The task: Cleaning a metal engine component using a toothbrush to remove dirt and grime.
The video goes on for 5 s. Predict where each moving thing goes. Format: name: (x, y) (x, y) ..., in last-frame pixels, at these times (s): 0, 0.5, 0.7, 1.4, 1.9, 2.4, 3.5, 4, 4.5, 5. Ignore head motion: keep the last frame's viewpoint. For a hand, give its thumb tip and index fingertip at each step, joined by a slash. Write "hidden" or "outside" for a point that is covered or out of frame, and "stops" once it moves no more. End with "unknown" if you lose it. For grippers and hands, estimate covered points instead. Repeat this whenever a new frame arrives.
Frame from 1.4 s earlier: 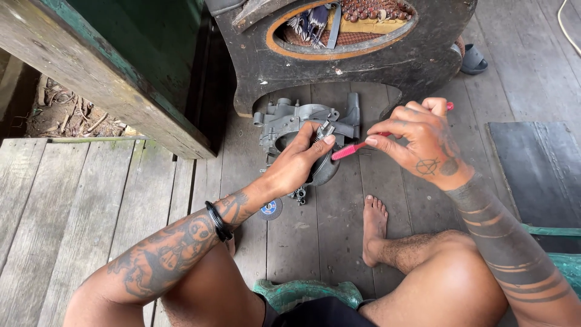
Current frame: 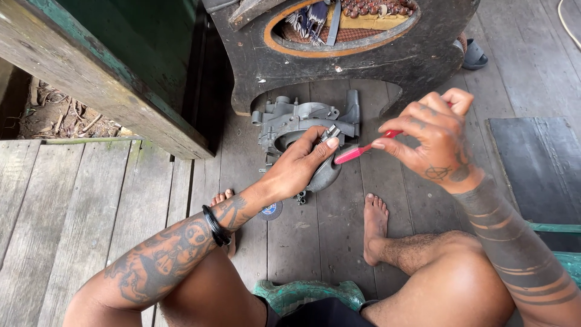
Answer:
red toothbrush: (389, 134) (385, 143) (395, 129) (388, 141) (395, 135) (394, 135) (387, 140) (399, 126) (379, 140) (391, 124)
left hand: (332, 141)/(335, 140) (332, 145)/(338, 147) (329, 141)/(337, 146) (326, 139)/(334, 143) (326, 137)/(331, 132) (325, 137)/(329, 132) (328, 144)/(332, 140) (329, 140)/(332, 144) (322, 137)/(328, 143) (315, 131)/(323, 141)
right hand: (368, 147)/(383, 135) (363, 154)/(377, 143) (373, 136)/(388, 130) (367, 148)/(379, 146) (373, 138)/(387, 141) (373, 139)/(386, 138) (367, 150)/(378, 140) (378, 126)/(392, 131) (360, 143)/(369, 143) (373, 126)/(381, 127)

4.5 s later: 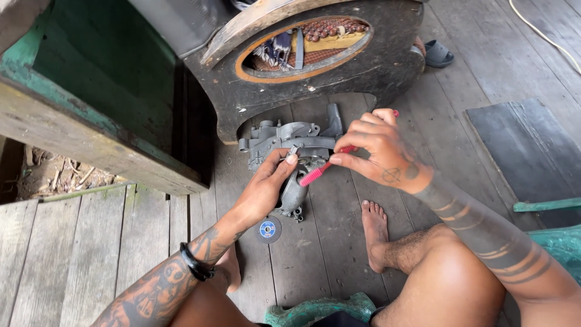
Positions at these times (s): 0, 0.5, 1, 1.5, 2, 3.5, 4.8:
red toothbrush: (346, 151) (354, 135) (347, 140) (344, 148) (346, 147) (336, 161) (346, 144)
small grey metal engine cover: (290, 190) (288, 185) (282, 184) stops
left hand: (292, 157)/(302, 161) (286, 153)/(297, 160) (280, 149)/(291, 154) (276, 149)/(288, 154) (274, 149)/(285, 154) (273, 148)/(283, 157) (273, 148)/(282, 158)
right hand: (328, 157)/(338, 155) (337, 139)/(346, 138) (330, 147)/(339, 144) (329, 154)/(335, 151) (330, 153)/(336, 151) (320, 169)/(327, 162) (332, 150)/(337, 146)

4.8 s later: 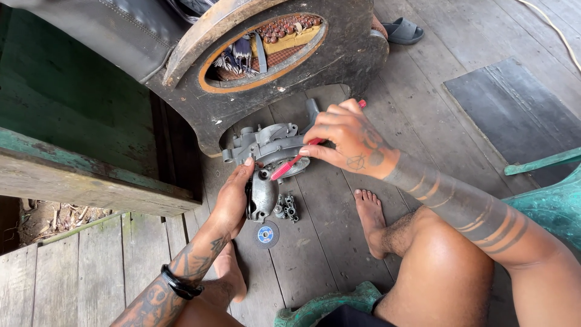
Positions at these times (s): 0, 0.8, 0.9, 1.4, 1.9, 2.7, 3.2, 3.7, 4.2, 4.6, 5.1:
red toothbrush: (314, 143) (308, 155) (313, 144) (314, 144) (313, 147) (314, 149) (315, 146) (315, 142) (316, 150) (314, 155) (313, 156)
right hand: (301, 152)/(306, 145) (296, 165)/(300, 158) (298, 151)/(303, 147) (300, 151)/(306, 147) (299, 155)/(304, 152) (301, 156)/(306, 154) (301, 152)/(306, 150) (303, 149)/(309, 145) (304, 154)/(310, 154) (303, 159)/(310, 159) (301, 161)/(309, 160)

